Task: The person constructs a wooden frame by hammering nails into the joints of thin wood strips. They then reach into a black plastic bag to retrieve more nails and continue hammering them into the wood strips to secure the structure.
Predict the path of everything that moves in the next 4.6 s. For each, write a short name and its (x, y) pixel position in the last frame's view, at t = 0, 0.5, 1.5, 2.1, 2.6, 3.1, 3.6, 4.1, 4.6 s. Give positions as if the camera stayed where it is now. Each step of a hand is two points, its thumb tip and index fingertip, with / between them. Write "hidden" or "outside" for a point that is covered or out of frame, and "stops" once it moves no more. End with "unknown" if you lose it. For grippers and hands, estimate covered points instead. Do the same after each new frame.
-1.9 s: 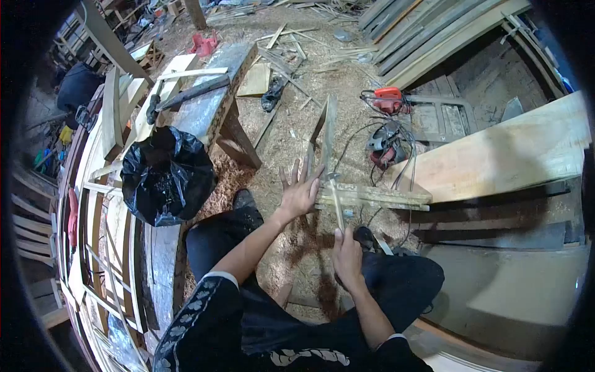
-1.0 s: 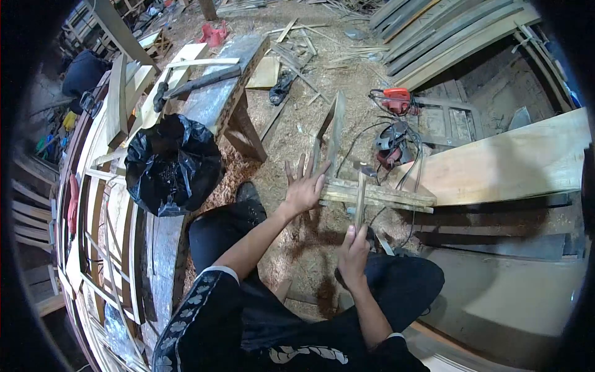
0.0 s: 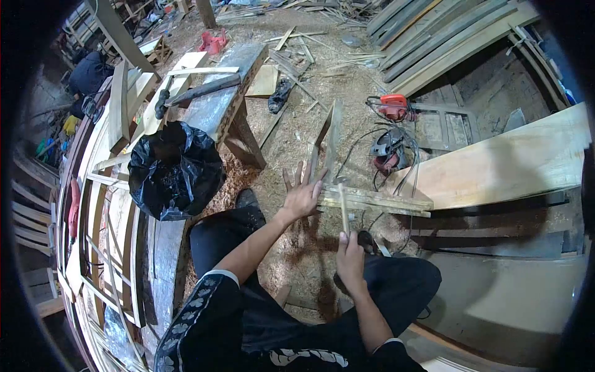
wooden-handled hammer: (344, 208) (346, 206) (331, 211) (357, 178) (347, 159) (337, 159) (334, 161) (334, 162) (341, 162)
wooden frame: (354, 196) (355, 197) (353, 199) (347, 196) (342, 197) stops
left hand: (320, 185)/(324, 169) (320, 186)/(325, 168) (314, 186)/(312, 170) (311, 196)/(309, 181) (311, 195)/(309, 180) (312, 194)/(310, 178) (307, 189)/(303, 176) (312, 162)/(308, 150) (330, 157)/(325, 144)
right hand: (342, 233)/(346, 238) (342, 233)/(346, 237) (331, 236)/(336, 239) (355, 205)/(358, 211) (340, 184)/(348, 182) (338, 185)/(352, 172) (337, 188)/(350, 177) stops

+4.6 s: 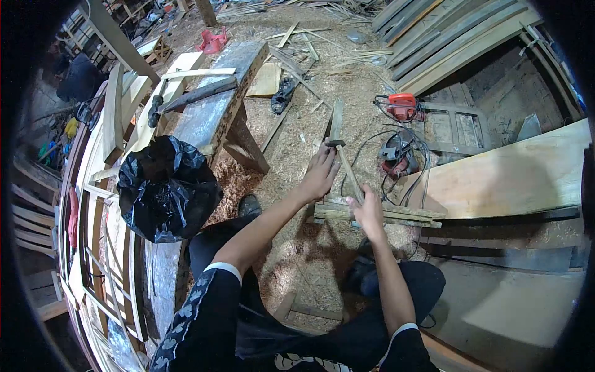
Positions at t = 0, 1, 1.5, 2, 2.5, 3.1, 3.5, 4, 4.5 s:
wooden-handled hammer: (349, 170) (369, 195) (367, 196) (346, 225) (351, 226) (344, 225) (355, 227) (358, 226) (353, 224)
right hand: (348, 198)/(361, 187) (366, 217)/(376, 214) (361, 220)/(368, 220) (348, 253)/(349, 251) (350, 254)/(350, 251) (351, 254)/(351, 252) (352, 255)/(353, 253) (350, 254)/(351, 252) (352, 254)/(355, 248)

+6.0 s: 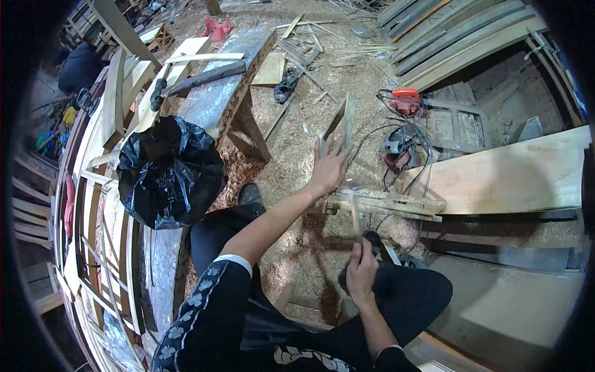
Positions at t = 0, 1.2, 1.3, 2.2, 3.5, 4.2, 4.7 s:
wooden-handled hammer: (355, 216) (353, 216) (357, 217) (357, 216) (359, 216) (377, 171) (356, 160)
right hand: (355, 244)/(358, 240) (354, 242)/(356, 240) (354, 244)/(356, 243) (355, 245)/(359, 240) (356, 245)/(358, 244) (372, 193)/(384, 191) (358, 184)/(371, 174)

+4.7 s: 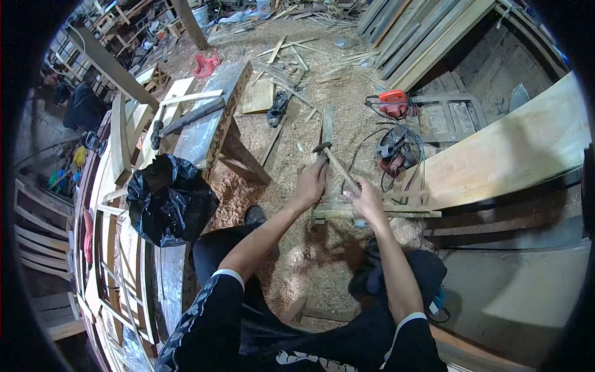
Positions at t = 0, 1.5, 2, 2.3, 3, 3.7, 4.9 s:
wooden-handled hammer: (340, 169) (337, 179) (342, 191) (344, 190) (357, 200) (363, 203) (365, 172)
wooden frame: (346, 206) (343, 230) (356, 226) (343, 229) (344, 228) (353, 232) (360, 195)
thin wood strip: hidden (333, 216) (321, 224) (332, 241) (286, 197) (320, 220) (321, 186)
left hand: (328, 168)/(328, 160) (302, 221)/(305, 218) (314, 222)/(311, 210) (311, 214)/(313, 211) (290, 166)/(290, 157) (332, 230)/(318, 210) (337, 192)/(329, 174)
right hand: (345, 192)/(358, 180) (327, 214)/(341, 206) (320, 212)/(328, 214) (333, 217)/(340, 218) (354, 228)/(366, 221) (360, 231)/(370, 222) (367, 204)/(377, 184)

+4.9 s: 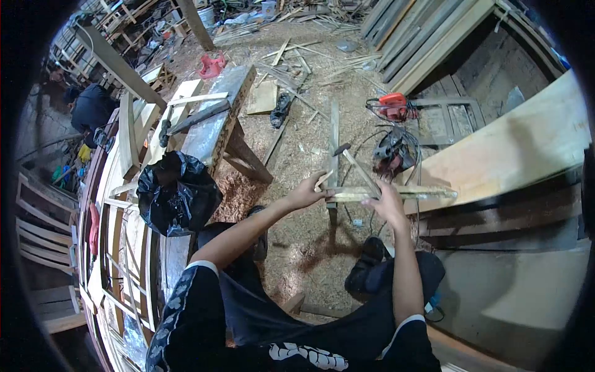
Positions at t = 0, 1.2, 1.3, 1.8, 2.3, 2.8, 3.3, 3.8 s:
wooden-handled hammer: (360, 171) (360, 174) (359, 174) (362, 174) (357, 208) (352, 202) (344, 197) (344, 199)
thin wood strip: (319, 184) (274, 183) stops
left hand: (333, 190)/(327, 173) (319, 183)/(316, 180) (319, 180)/(315, 183) stops
right hand: (361, 202)/(372, 183) (363, 200)/(376, 188) (362, 197)/(374, 189) (366, 196)/(373, 195) (362, 220)/(351, 236) (356, 223)/(346, 236) (353, 221)/(355, 223) (348, 222)/(355, 227)

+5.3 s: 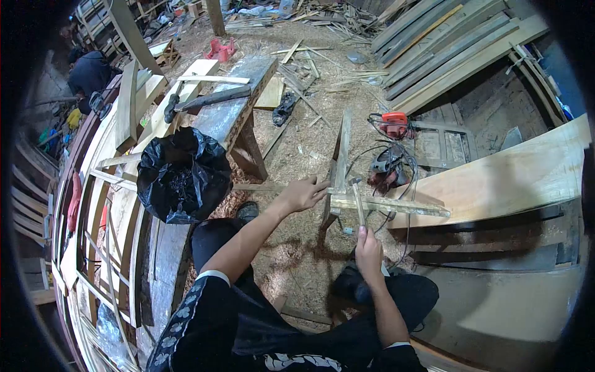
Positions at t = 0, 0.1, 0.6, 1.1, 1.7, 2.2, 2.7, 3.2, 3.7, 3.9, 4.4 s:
wooden-handled hammer: (359, 206) (359, 208) (349, 211) (361, 212) (366, 202) (358, 204) (361, 185) (368, 174) (367, 166) (365, 168) (364, 180)
thin wood strip: (286, 189) (287, 189) (285, 188) (287, 185) (287, 184) (289, 185) (296, 189) (333, 188) (327, 204) (331, 206) (345, 184)
left hand: (325, 193)/(331, 182) (324, 192)/(330, 180) (316, 192)/(322, 181) (308, 195)/(326, 184) (310, 195)/(324, 187) (318, 190)/(324, 182) (331, 193)/(337, 183) (351, 180)/(346, 173) (349, 173)/(344, 171) (348, 176)/(341, 176) (337, 164)/(338, 166)
right hand: (361, 229)/(362, 234) (363, 230)/(362, 235) (352, 231)/(354, 238) (362, 234)/(362, 239) (363, 227)/(360, 232) (361, 224)/(359, 231) (366, 199)/(369, 204) (346, 195)/(357, 193) (340, 192)/(353, 184) (341, 194)/(355, 186) (348, 208)/(362, 199)

